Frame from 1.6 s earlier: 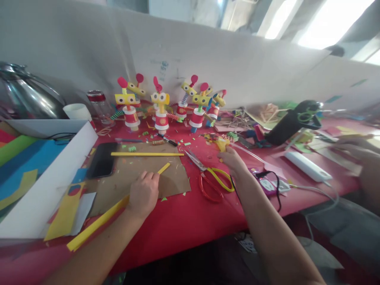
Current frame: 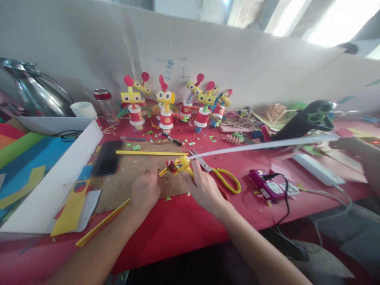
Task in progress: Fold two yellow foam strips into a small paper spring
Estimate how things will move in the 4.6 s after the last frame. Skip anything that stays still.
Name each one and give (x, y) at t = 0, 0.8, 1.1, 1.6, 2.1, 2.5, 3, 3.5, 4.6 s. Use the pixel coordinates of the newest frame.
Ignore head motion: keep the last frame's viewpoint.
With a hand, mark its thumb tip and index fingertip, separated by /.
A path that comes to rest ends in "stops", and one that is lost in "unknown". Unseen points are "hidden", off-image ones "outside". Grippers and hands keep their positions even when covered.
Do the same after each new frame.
folded yellow foam strip: (128, 201) (127, 200) (125, 185) (124, 182) (123, 177) (139, 144) (134, 144) (136, 142) (162, 169)
yellow hot glue gun: (182, 164) (220, 146) (227, 156) stops
left hand: (157, 176)/(158, 170) (158, 177)/(160, 172) (155, 171)/(160, 167) (148, 164)/(147, 162) (152, 169)/(160, 166) (159, 170)/(162, 165) (151, 157)/(149, 158) (143, 155)/(143, 159) (156, 182)/(159, 179)
right hand: (187, 172)/(188, 165) (217, 152)/(218, 151) (229, 154)/(232, 153) (160, 164)/(161, 164) (187, 148)/(184, 146) (169, 162)/(166, 163) (161, 168)/(158, 172) unknown

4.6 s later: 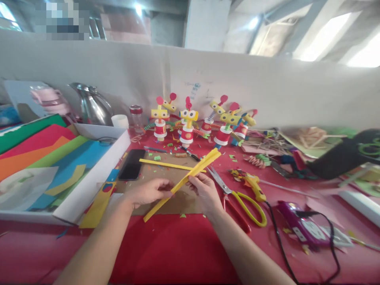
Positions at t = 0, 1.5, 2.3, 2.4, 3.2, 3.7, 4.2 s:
folded yellow foam strip: (182, 183) (167, 174) (164, 186) stops
left hand: (176, 195)/(178, 192) (167, 176)/(171, 176) (174, 185)/(175, 189) (175, 185)/(175, 190) (175, 185)/(179, 189) (176, 185)/(183, 186) (178, 188)/(187, 183)
right hand: (189, 176)/(188, 178) (198, 171)/(197, 164) (182, 186)/(183, 189) (184, 187)/(184, 188) (195, 186)/(188, 186) (199, 185)/(195, 181) (204, 184)/(195, 183)

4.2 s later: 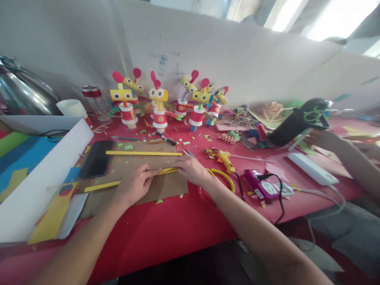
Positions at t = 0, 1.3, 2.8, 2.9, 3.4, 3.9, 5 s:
folded yellow foam strip: (137, 178) (135, 179) (142, 180) (136, 183) (140, 184) (135, 194) (125, 194)
yellow hot glue gun: (223, 157) (223, 157) (223, 157) (223, 157) (223, 157) (223, 157) (217, 148)
left hand: (151, 176)/(161, 170) (149, 178)/(162, 174) (141, 185)/(139, 190) (130, 191)/(127, 197) (145, 184)/(148, 174) (156, 180)/(160, 171) (149, 176)/(150, 177)
right hand: (178, 167)/(170, 169) (182, 166)/(178, 168) (174, 155)/(178, 155) (175, 154)/(179, 155) (175, 155)/(178, 156) (173, 159)/(172, 157) (211, 156)/(214, 153)

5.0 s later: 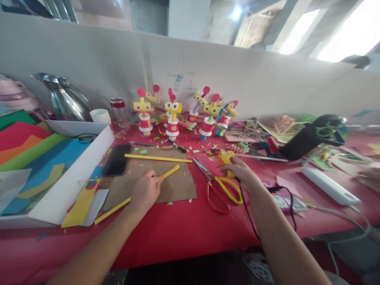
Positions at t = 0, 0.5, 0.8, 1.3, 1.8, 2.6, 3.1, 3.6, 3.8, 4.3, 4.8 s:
folded yellow foam strip: (140, 193) (139, 194) (138, 194) (139, 194) (142, 191) (139, 190) (142, 184) (144, 186) (137, 184) (152, 175) (136, 179)
yellow hot glue gun: (226, 158) (189, 169) (186, 168) (185, 166) (190, 160) (231, 157) (230, 163) stops
left hand: (162, 179)/(162, 180) (162, 178)/(161, 178) (162, 178)/(162, 179) (161, 179)/(163, 177) (162, 178)/(162, 179) (158, 178)/(160, 182) (155, 172)/(158, 169) (159, 174)/(162, 171) (155, 174)/(160, 168) (160, 174)/(163, 167) (147, 171)/(149, 171)
right hand: (221, 165)/(223, 162) (191, 183)/(191, 174) (189, 181)/(189, 173) (187, 177)/(189, 167) (192, 172)/(194, 162) (225, 160)/(228, 161) (163, 166)/(163, 164) (190, 153)/(191, 153) (191, 152)/(186, 159) (172, 163)/(172, 169) (195, 152)/(197, 154)

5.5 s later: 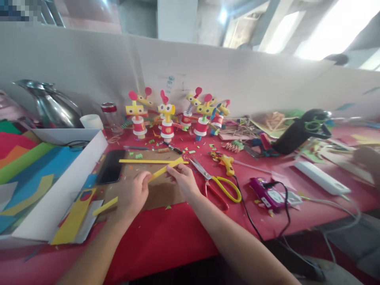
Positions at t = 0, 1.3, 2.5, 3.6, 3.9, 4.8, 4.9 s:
folded yellow foam strip: (145, 181) (155, 180) (155, 180) (154, 182) (153, 183) (155, 181) (156, 180)
yellow hot glue gun: (227, 162) (227, 162) hidden (172, 176) (171, 177) (185, 161) (185, 161)
left hand: (148, 175)/(151, 176) (154, 185)/(155, 181) (149, 188)/(151, 182) (149, 189)/(152, 187) stops

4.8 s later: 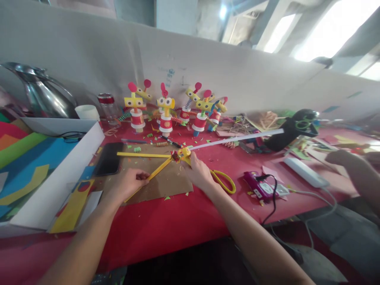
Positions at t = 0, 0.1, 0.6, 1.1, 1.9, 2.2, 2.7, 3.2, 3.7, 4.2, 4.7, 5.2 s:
folded yellow foam strip: (154, 173) (155, 172) (152, 176) (152, 176) (157, 163) (167, 155) (175, 154) (175, 154) (168, 154) (155, 149) (152, 157) (141, 157)
yellow hot glue gun: (184, 154) (185, 153) (166, 170) (167, 170) (219, 154) stops
left hand: (148, 181)/(149, 178) (148, 182)/(149, 178) (143, 189)/(143, 183) (143, 189)/(141, 183) (146, 176)/(148, 176) (153, 173)/(155, 174) (150, 171)/(151, 171) (145, 169)/(150, 170) (137, 165)/(142, 163) (155, 150)/(156, 150) (164, 158)/(162, 158) (153, 154)/(150, 155)
right hand: (183, 162)/(186, 157) (183, 162)/(187, 157) (167, 180)/(171, 172) (169, 179)/(172, 172) (211, 152)/(214, 153) (154, 169)/(155, 169) (160, 164)/(160, 170) (172, 156)/(174, 158) (190, 145)/(193, 147) (174, 156)/(176, 153) (166, 159)/(166, 158) (177, 152)/(178, 152)

